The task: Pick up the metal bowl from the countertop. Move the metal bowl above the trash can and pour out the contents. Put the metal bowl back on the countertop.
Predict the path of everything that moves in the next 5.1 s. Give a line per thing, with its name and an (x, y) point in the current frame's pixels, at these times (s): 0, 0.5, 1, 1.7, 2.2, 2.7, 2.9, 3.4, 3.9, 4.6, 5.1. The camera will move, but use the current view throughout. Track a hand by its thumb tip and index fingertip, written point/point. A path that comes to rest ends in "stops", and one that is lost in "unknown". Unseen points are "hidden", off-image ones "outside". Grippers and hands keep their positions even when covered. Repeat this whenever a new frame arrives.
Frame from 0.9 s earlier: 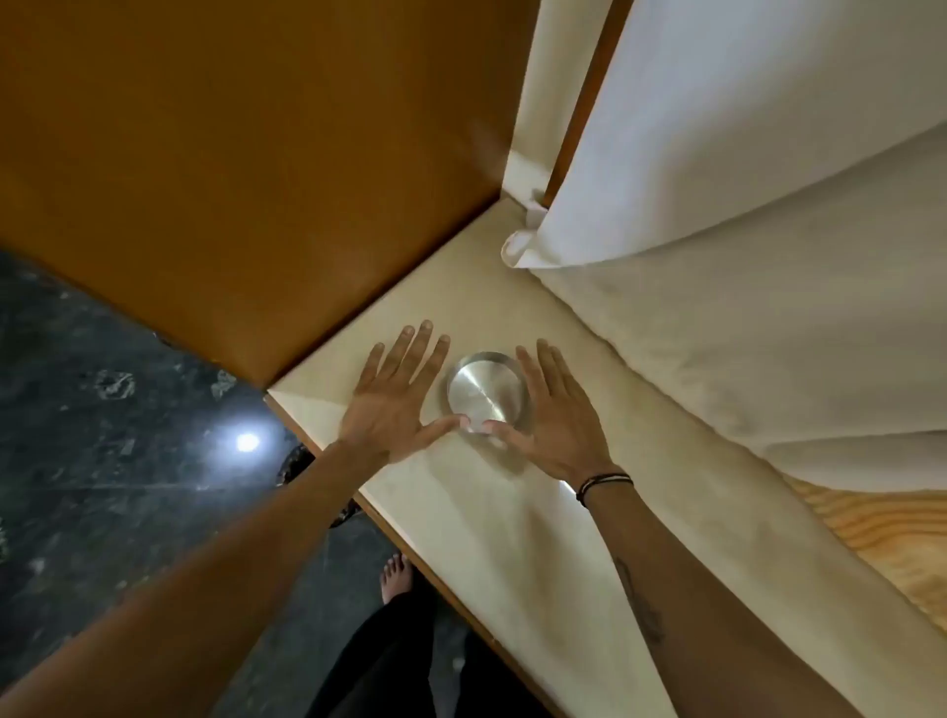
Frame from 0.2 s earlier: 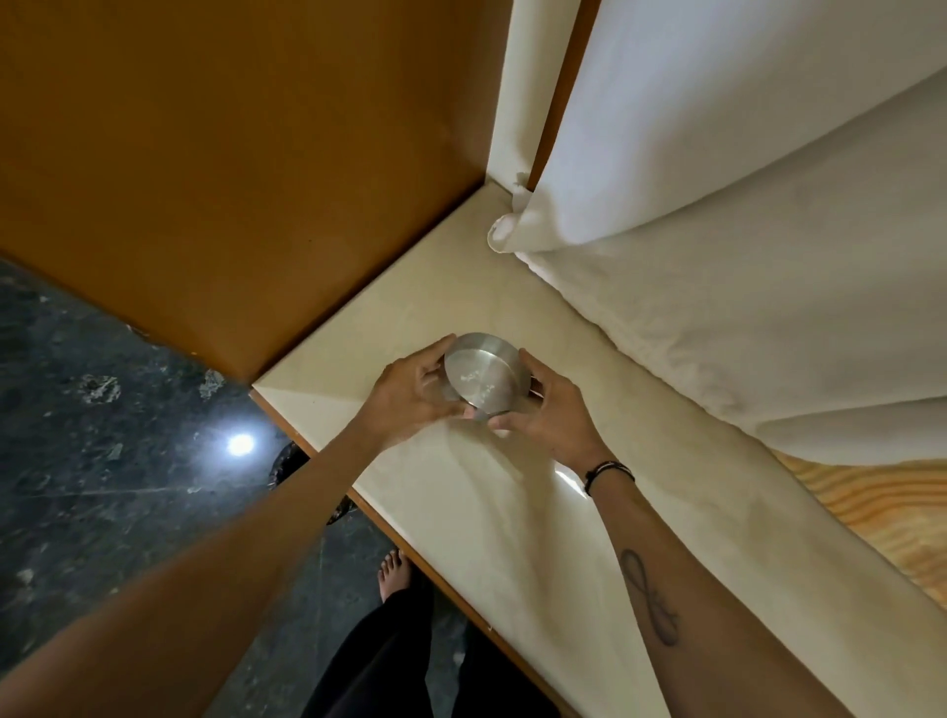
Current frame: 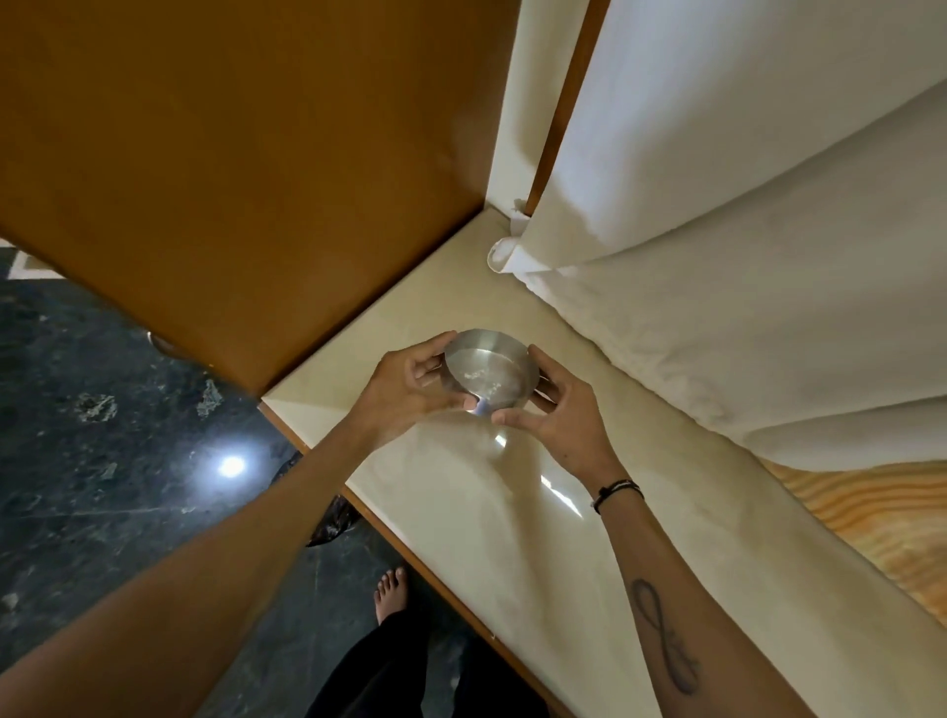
round metal bowl: (488, 370) (457, 381) (346, 460) (192, 551) (272, 523) (300, 495) (303, 489) (312, 492) hidden hidden hidden
left hand: (472, 410)/(462, 338) (429, 437)/(403, 352) (322, 532)/(283, 432) (162, 598)/(163, 522) (252, 549)/(255, 512) (280, 484)/(287, 496) (272, 472)/(284, 493) (281, 474)/(296, 483) unknown
right hand: (496, 422)/(520, 351) (463, 438)/(513, 345) (368, 524)/(400, 409) (196, 594)/(255, 513) (275, 533)/(306, 498) (320, 491)/(329, 486) (324, 484)/(331, 486) (314, 514)/(309, 471) (312, 534)/(300, 485) (307, 532)/(294, 482) (302, 531)/(284, 487)

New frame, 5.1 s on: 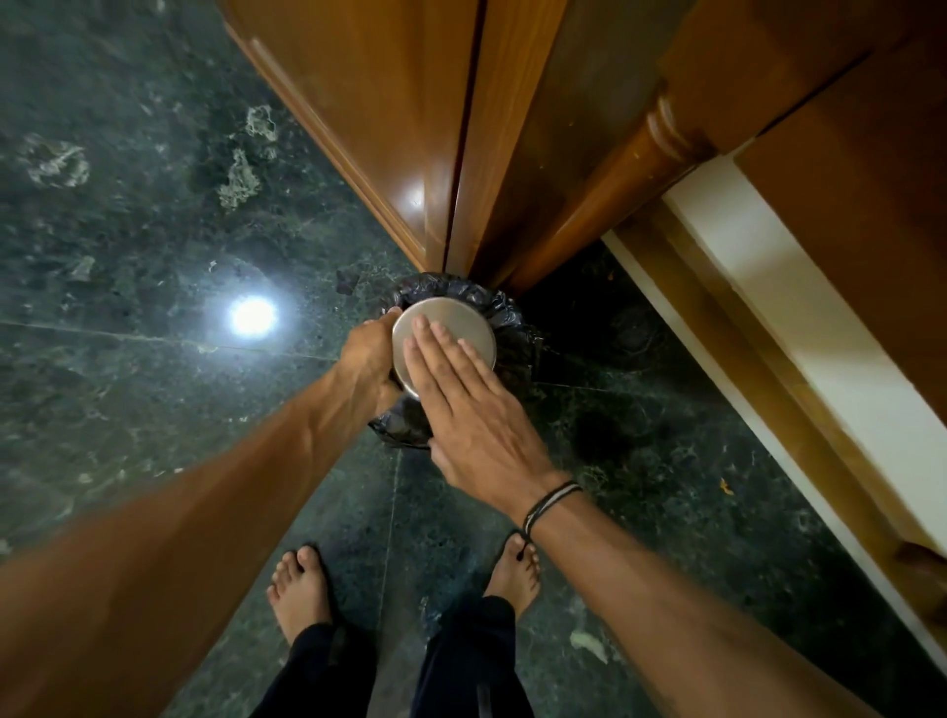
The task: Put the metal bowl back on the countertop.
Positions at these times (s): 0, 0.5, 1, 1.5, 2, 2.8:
right hand: (439, 424)/(422, 329) (449, 438)/(438, 318) unknown

